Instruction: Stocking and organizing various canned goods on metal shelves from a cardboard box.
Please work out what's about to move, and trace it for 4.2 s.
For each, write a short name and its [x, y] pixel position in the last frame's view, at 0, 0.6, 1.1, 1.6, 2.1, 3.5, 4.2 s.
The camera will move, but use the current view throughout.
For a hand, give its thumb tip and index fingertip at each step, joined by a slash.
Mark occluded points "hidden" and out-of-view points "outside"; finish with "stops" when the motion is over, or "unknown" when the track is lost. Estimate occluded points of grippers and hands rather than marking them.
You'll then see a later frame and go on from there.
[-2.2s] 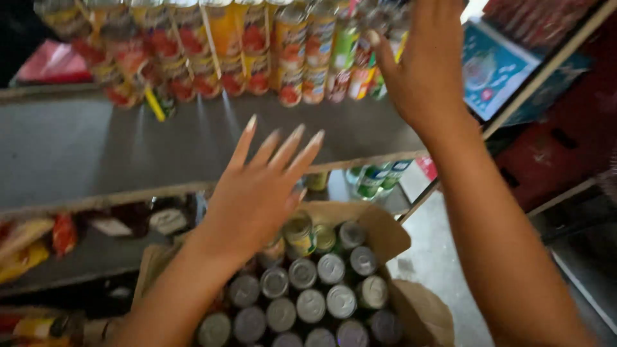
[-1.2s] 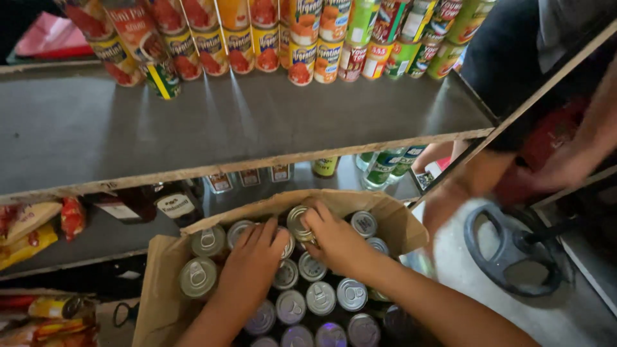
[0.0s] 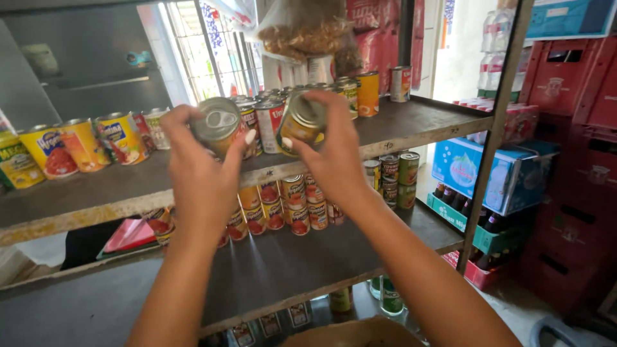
yellow 555 can: [221, 128] [245, 125] [249, 132] [255, 133] [258, 134] [267, 124] [268, 121]
green Mega sardines can: [302, 122] [291, 111] [288, 126] [283, 128] [285, 126] [301, 112] [299, 112]
left hand: [244, 133]/[195, 111] [262, 140]/[222, 101] [257, 154]/[248, 137] [271, 169]/[258, 150] [274, 169]/[264, 147] [281, 161]/[277, 152] [275, 157]/[263, 151]
right hand: [291, 142]/[312, 96] [285, 128]/[304, 85] [284, 146]/[300, 95] [288, 151]/[296, 93] [283, 149]/[293, 100] [289, 134]/[287, 121] [282, 144]/[275, 137]

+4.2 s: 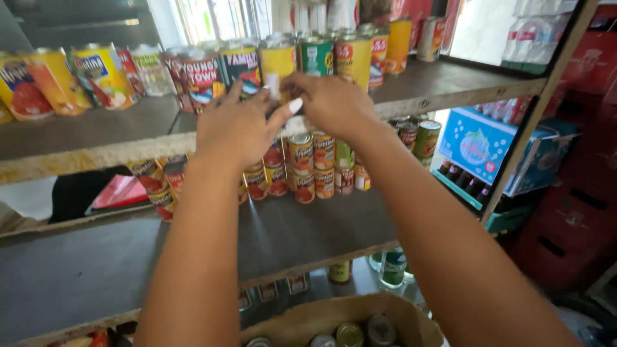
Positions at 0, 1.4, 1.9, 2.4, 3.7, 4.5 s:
yellow 555 can: [278, 67] [282, 82] stops
green Mega sardines can: [316, 58] [318, 80] stops
red and yellow 555 sardines can: hidden outside outside [177, 238] [163, 86] [153, 98]
green Young's Town sardines can: hidden outside [266, 304] [260, 187] [223, 88] [206, 86]
left hand: [290, 108]/[274, 102] outside unknown
right hand: [298, 92]/[289, 84] outside unknown

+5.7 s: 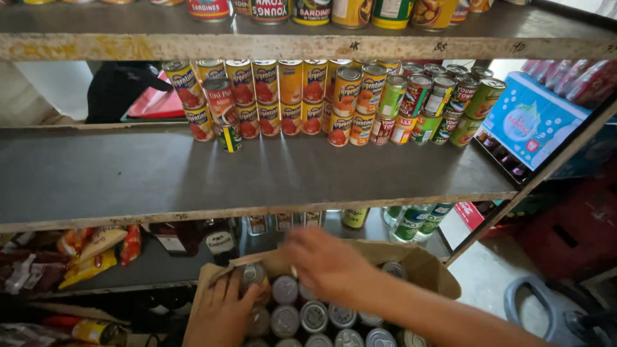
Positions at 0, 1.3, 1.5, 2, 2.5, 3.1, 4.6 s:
yellow 555 can: [352, 12] [352, 12] [352, 12] [352, 12] outside outside outside
green Mega sardines can: [392, 13] [392, 13] [392, 13] [392, 13] [392, 13] [392, 13] [445, 4]
red Uni-Pak can: [253, 280] outside outside outside outside outside outside
golden yellow 555 can: [433, 13] [433, 13] [433, 13] [433, 13] [433, 13] outside outside
left hand: [252, 315]/[261, 278] outside [442, 13]/outside outside [400, 1]/outside [421, 33]/outside [454, 11]/outside
right hand: [299, 270]/[283, 245] outside [485, 9]/outside [501, 3]/outside [485, 8]/outside outside outside

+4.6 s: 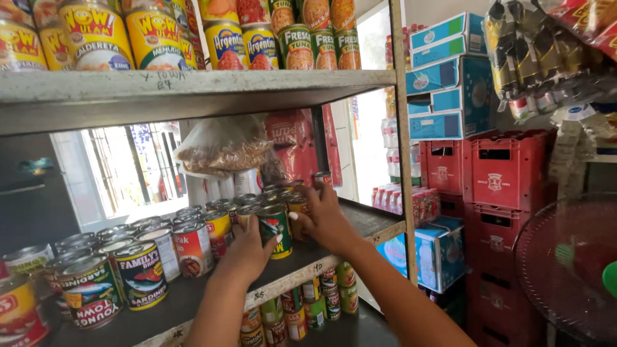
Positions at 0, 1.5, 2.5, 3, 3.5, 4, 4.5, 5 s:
yellow 555 can: [248, 223] [289, 223] [293, 222] [304, 220] [339, 205] [331, 202] [339, 201] [339, 201]
green Mega sardines can: [276, 231] [312, 217] hidden hidden [307, 207] stops
red Uni-Pak can: [194, 249] [194, 249] [194, 249] [194, 249] [194, 249] [194, 249] [194, 249] [197, 262]
golden yellow 555 can: [300, 216] [329, 202] hidden hidden hidden hidden hidden hidden
dark Family's sardines can: [141, 275] [141, 275] [141, 275] [141, 275] [141, 275] [141, 275] [151, 272] [158, 264]
left hand: [278, 242]/[251, 213] [292, 257]/[301, 228] [280, 246]/[291, 223] [288, 251]/[291, 225] [300, 254]/[290, 221] [272, 224]/[266, 201] [163, 272]/[149, 244] [169, 274]/[167, 244]
right hand: [295, 220]/[301, 188] [320, 198]/[334, 202] [305, 235]/[294, 198] [306, 230]/[311, 198] [342, 206]/[353, 190] [329, 214]/[340, 202] [212, 241]/[211, 208] [190, 264]/[181, 233]

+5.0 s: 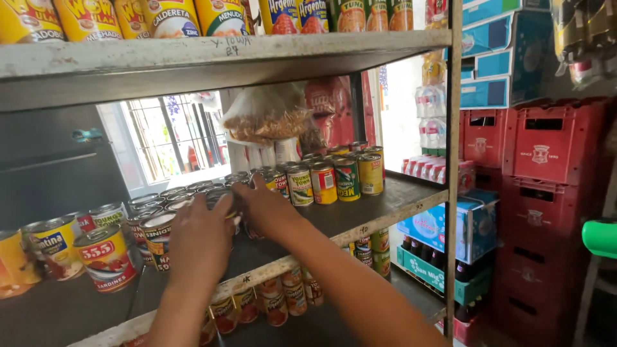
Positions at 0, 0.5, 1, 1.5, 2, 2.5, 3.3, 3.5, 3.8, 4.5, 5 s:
green Young's Town sardines can: [160, 241] [160, 241] [160, 241] [160, 241] [160, 241] [160, 241] [160, 241] [160, 241] [160, 241] [160, 241] [179, 238]
red Uni-Pak can: [253, 214] [321, 205] [409, 176] [396, 164] [395, 161] [392, 150] [392, 150] [392, 150] [392, 150] hidden hidden
dark Family's sardines can: [224, 212] [250, 229] [346, 198] [366, 180] [367, 169] stops
left hand: [231, 222]/[228, 197] [254, 211]/[245, 197] [355, 194]/[342, 170] [376, 181]/[367, 153] [381, 173]/[374, 171] [380, 179]/[378, 172] [362, 189]/[352, 174] [359, 181]/[351, 172] [354, 187]/[346, 185] [247, 166]/[240, 148] [188, 227]/[173, 206]
right hand: [245, 216]/[236, 189] [309, 202]/[295, 179] [407, 174]/[402, 168] [387, 173]/[383, 155] [392, 175]/[396, 161] [388, 176]/[391, 166] [392, 182]/[380, 174] [390, 181]/[381, 176] [390, 187]/[377, 181] [386, 170]/[379, 163] [243, 206]/[231, 177]

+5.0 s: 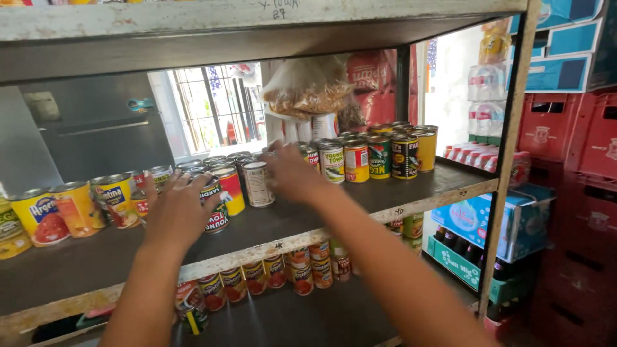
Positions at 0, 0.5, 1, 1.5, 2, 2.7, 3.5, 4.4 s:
red and yellow 555 sardines can: [143, 207] [143, 207] [143, 207] [143, 207] [143, 207] [143, 207] [143, 207] [204, 217]
green Young's Town sardines can: [211, 207] [234, 192] [332, 193] [438, 165] [436, 153] [439, 155] [430, 157] [430, 157]
white-labelled can: [257, 183] [259, 190] [401, 181] [462, 152] [457, 148] [453, 147] [446, 149] [446, 149]
yellow and red 555 can: [295, 174] [295, 174] [295, 174] [295, 174] [295, 174] [295, 174] [295, 174] [274, 188]
left hand: [219, 197]/[207, 176] [243, 202]/[239, 175] [341, 188]/[317, 162] [450, 168]/[430, 143] [449, 172]/[442, 166] [457, 183]/[448, 163] [188, 198]/[151, 170] [216, 224]/[197, 193]
right hand: [271, 182]/[262, 152] [260, 189]/[257, 169] [395, 175]/[391, 146] [461, 153]/[476, 130] [460, 153]/[465, 146] [456, 169]/[460, 152] [347, 146]/[345, 117] [268, 198]/[279, 159]

